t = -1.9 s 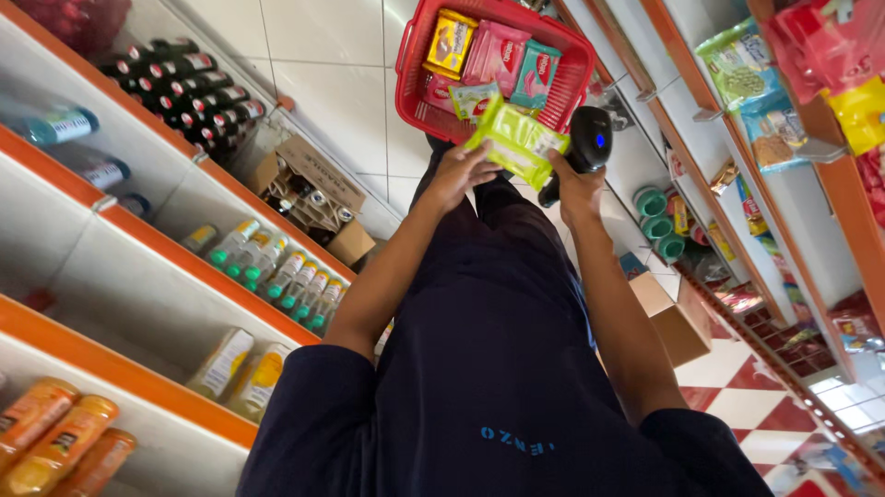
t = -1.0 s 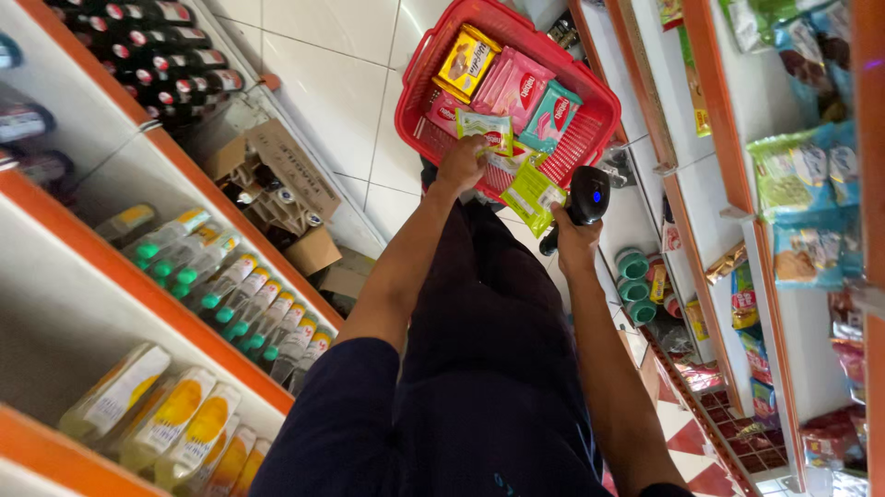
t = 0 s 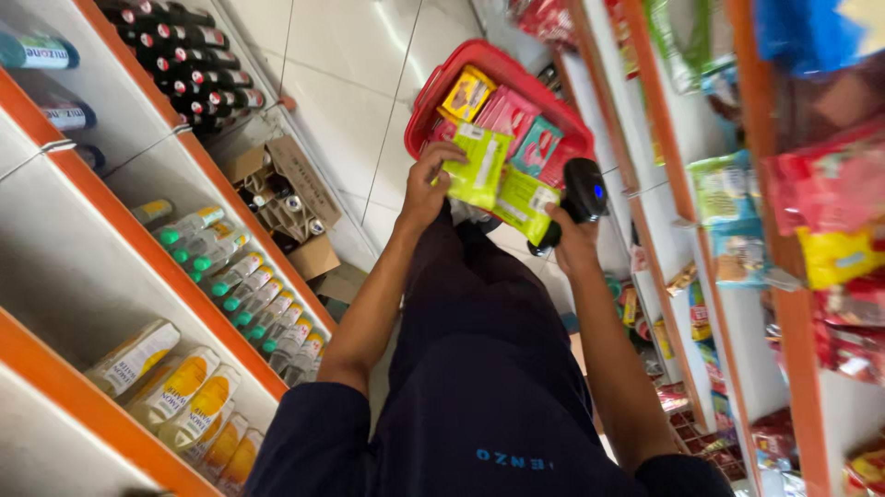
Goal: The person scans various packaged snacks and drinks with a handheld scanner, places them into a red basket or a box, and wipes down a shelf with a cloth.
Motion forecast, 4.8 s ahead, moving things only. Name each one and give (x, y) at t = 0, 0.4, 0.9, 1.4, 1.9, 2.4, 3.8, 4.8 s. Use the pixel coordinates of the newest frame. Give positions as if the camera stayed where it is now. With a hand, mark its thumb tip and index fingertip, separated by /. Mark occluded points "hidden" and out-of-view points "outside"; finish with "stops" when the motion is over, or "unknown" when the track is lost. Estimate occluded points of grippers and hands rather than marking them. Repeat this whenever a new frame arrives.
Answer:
black handheld barcode scanner: (584, 192) (613, 181) (677, 207) (705, 249) (713, 192) (637, 197) (677, 137) (753, 211)
lime green wafer packet: (526, 203) (525, 197) (573, 216) (601, 242) (593, 205) (533, 188) (572, 200) (585, 177)
lime green wafer packet: (476, 164) (493, 117) (559, 149) (582, 216) (574, 182) (542, 143) (559, 185) (601, 158)
left hand: (458, 169)/(463, 157) (475, 154)/(467, 105) (536, 185)/(558, 154) (559, 249)/(586, 215) (568, 220)/(585, 181) (534, 191)/(538, 90) (545, 236)/(586, 135) (612, 181)/(618, 126)
right hand: (549, 207)/(568, 188) (560, 211)/(584, 180) (618, 233)/(639, 201) (644, 247)/(672, 236) (655, 200)/(669, 191) (608, 238)/(629, 189) (625, 190)/(650, 141) (695, 202)/(715, 196)

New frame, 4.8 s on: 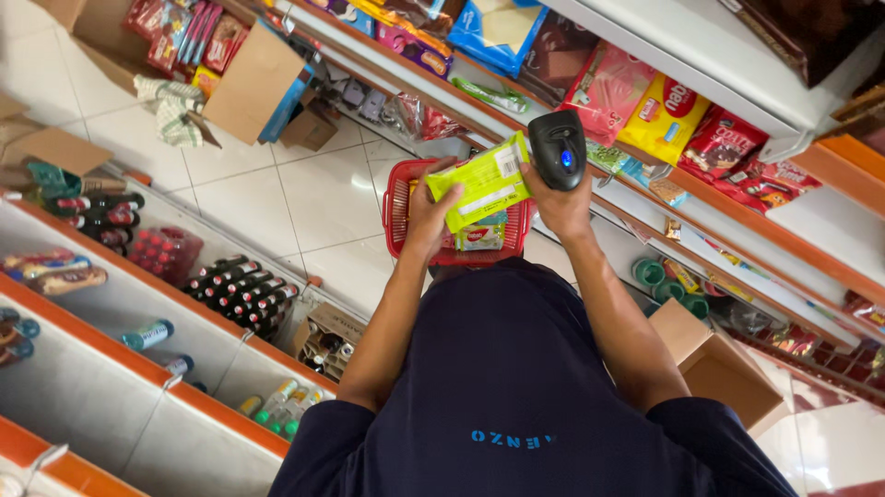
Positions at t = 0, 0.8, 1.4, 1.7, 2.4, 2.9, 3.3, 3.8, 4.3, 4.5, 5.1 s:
black handheld barcode scanner: (559, 150) (550, 156) (463, 190) (447, 185) (441, 183) (322, 189) (214, 121) (179, 69) (119, 5) (136, 17) (124, 43)
lime green wafer packet: (484, 197) (482, 197) (451, 244) (432, 225) (432, 200) stops
lime green wafer packet: (481, 181) (474, 183) (441, 232) (426, 214) (428, 194) stops
green and white checked cloth: (173, 109) (173, 109) (173, 109) (173, 109) (173, 109) (173, 109) (173, 109) (174, 98) (131, 76) (137, 86) (96, 50)
left hand: (465, 189)/(453, 160) (456, 188)/(448, 170) (417, 239)/(409, 228) (366, 228)/(358, 218) (357, 227)/(362, 227) (260, 194)/(276, 212) (172, 138)/(162, 125) (156, 99)/(143, 91) (67, 40)/(97, 50) (69, 48)/(95, 65) (46, 42)/(40, 26)
right hand: (522, 168)/(533, 158) (516, 174)/(526, 162) (446, 230)/(448, 205) (422, 214)/(440, 200) (421, 191)/(440, 187) (313, 207)/(326, 209) (198, 136)/(212, 139) (166, 84)/(184, 89) (96, 26)/(128, 19) (110, 38)/(138, 39) (104, 52)/(122, 56)

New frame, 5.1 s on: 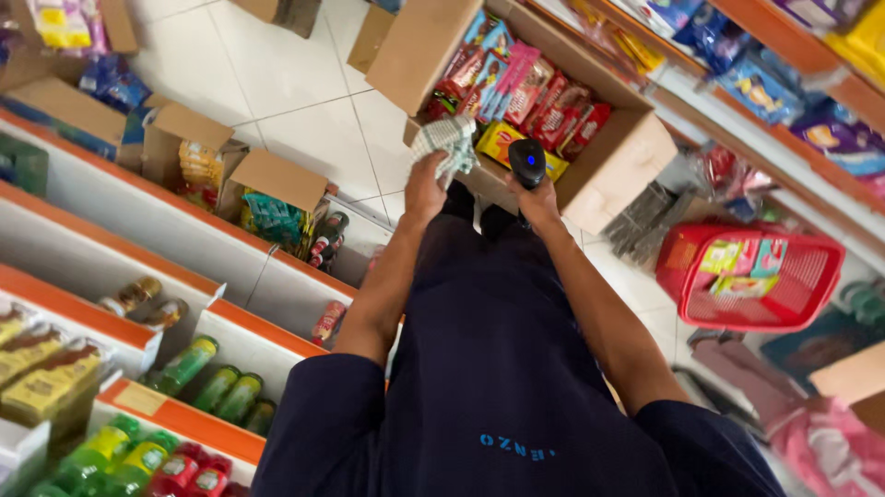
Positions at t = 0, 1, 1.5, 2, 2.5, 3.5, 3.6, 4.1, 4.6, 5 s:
black handheld barcode scanner: (527, 164) (588, 149) (588, 136) (594, 120) (559, 101) (481, 109) (448, 113) (442, 89) (392, 28) (427, 11)
red and brown Good Time cookie pack: (561, 117) (561, 117) (561, 117) (555, 110) (511, 125) (403, 112) (370, 110) (334, 100) (291, 94) (313, 79)
bright red Good Time cookie pack: (546, 105) (546, 105) (546, 105) hidden hidden (451, 99) (418, 98) (393, 93) (350, 58) (382, 50)
left hand: (447, 169)/(443, 152) (552, 145)/(547, 118) (555, 131)/(549, 117) (548, 127)/(542, 128) (506, 147)/(499, 153) (375, 118)/(371, 84) (357, 123)/(360, 81) (303, 111)/(331, 75) (283, 108)/(281, 66) (300, 83)/(275, 55)
right hand: (507, 178)/(514, 174) (573, 160)/(575, 158) (571, 142)/(570, 142) (569, 131)/(572, 131) (532, 104)/(572, 96) (436, 149)/(454, 122) (406, 146)/(429, 114) (381, 126)/(403, 96) (341, 92)/(355, 52) (373, 83)/(379, 19)

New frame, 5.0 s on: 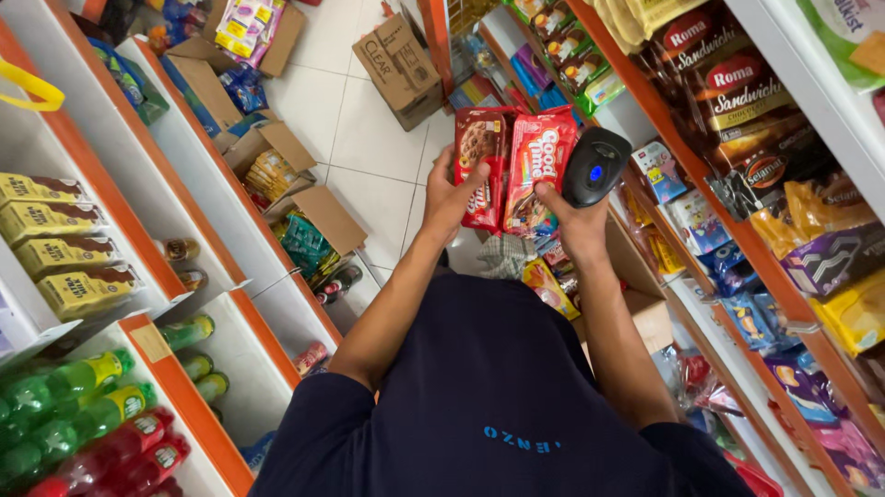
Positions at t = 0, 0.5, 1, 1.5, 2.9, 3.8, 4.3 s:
black handheld barcode scanner: (596, 167) (583, 184) (562, 186) (581, 195) (603, 193) (596, 178) (567, 145)
red and brown Good Time cookie pack: (480, 167) (489, 163) (513, 181) (539, 200) (557, 204) (563, 194) (535, 147)
bright red Good Time cookie pack: (539, 173) (530, 178) (500, 196) (501, 195) (512, 196) (526, 193) (504, 173)
left hand: (485, 166)/(473, 143) (507, 177)/(492, 143) (487, 187)/(510, 170) (464, 171)/(507, 179) (504, 195)/(524, 191) (525, 198)/(533, 175) (500, 156)/(521, 152)
right hand: (538, 188)/(561, 157) (532, 197)/(564, 186) (517, 209)/(530, 191) (528, 204)/(559, 191) (557, 199)/(579, 203) (561, 193)/(578, 187) (536, 162)/(542, 157)

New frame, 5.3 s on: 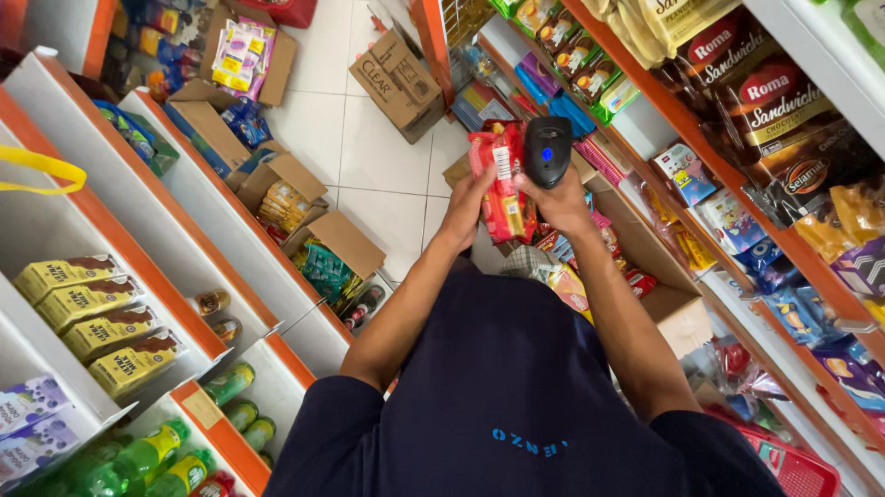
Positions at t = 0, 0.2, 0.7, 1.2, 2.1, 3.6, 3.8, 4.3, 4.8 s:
black handheld barcode scanner: (546, 152) (559, 151) (592, 152) (526, 177) (535, 135) (558, 132) (558, 145) (598, 166) (638, 176)
red and brown Good Time cookie pack: (517, 173) (528, 178) (509, 158) (477, 110) (471, 129) (511, 147) (515, 164) (501, 140) (548, 159)
bright red Good Time cookie pack: (499, 184) (507, 188) (498, 173) (468, 129) (442, 151) (483, 168) (493, 165) (514, 117) (563, 134)
left hand: (491, 166)/(507, 162) (502, 185)/(512, 171) (497, 171)/(499, 156) (483, 144)/(472, 129) (428, 152)/(453, 128) (488, 129)/(499, 119) (515, 140)/(512, 117) (483, 127)/(462, 115) (533, 155)/(551, 148)
right hand: (514, 177)/(530, 155) (527, 177)/(540, 150) (560, 171)/(565, 165) (494, 201)/(500, 190) (501, 152)/(516, 128) (515, 154)/(535, 127) (519, 175)/(537, 157) (566, 168)/(574, 161) (598, 181)/(611, 165)

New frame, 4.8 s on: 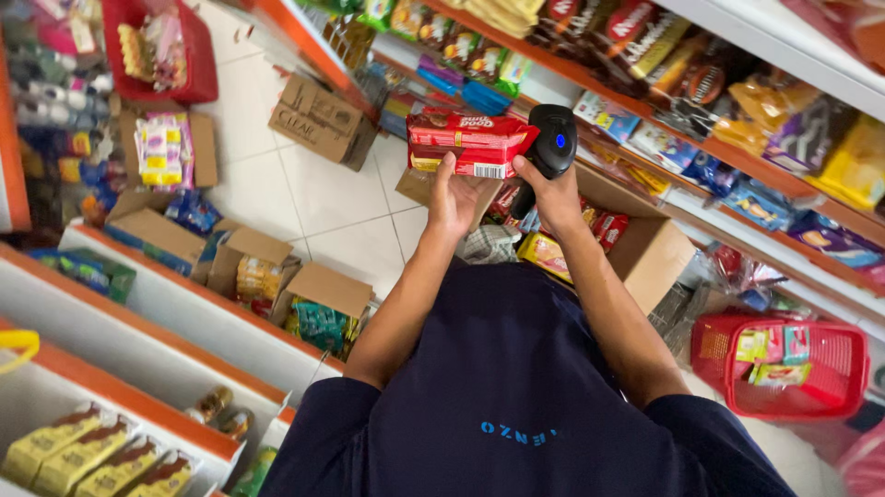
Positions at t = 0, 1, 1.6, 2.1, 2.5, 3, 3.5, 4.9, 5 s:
black handheld barcode scanner: (550, 142) (503, 164) (504, 184) (568, 179) (514, 217) (515, 218) (573, 172) (513, 149) (493, 148)
green and white checked cloth: (488, 246) (488, 246) (488, 246) (488, 246) (488, 246) (497, 245) (532, 202) (499, 230) (479, 222)
red and brown Good Time cookie pack: (463, 156) (438, 105) (441, 120) (434, 170) (432, 230) (441, 259) (493, 224) (466, 212) (449, 221)
bright red Good Time cookie pack: (467, 128) (436, 76) (438, 94) (440, 150) (439, 212) (450, 242) (510, 210) (438, 228) (425, 240)
left hand: (448, 158)/(466, 142) (427, 115)/(402, 103) (432, 127)/(394, 121) (424, 175)/(404, 158) (424, 226)/(416, 213) (431, 253)/(429, 241) (497, 223)/(497, 194) (416, 216)/(445, 192) (402, 232)/(426, 208)
right hand: (515, 162)/(523, 140) (479, 197)/(489, 191) (478, 213)/(487, 214) (546, 200)/(548, 192) (501, 240)/(517, 217) (505, 243)/(511, 224) (544, 196)/(559, 178) (493, 187)/(490, 147) (476, 186)/(474, 158)

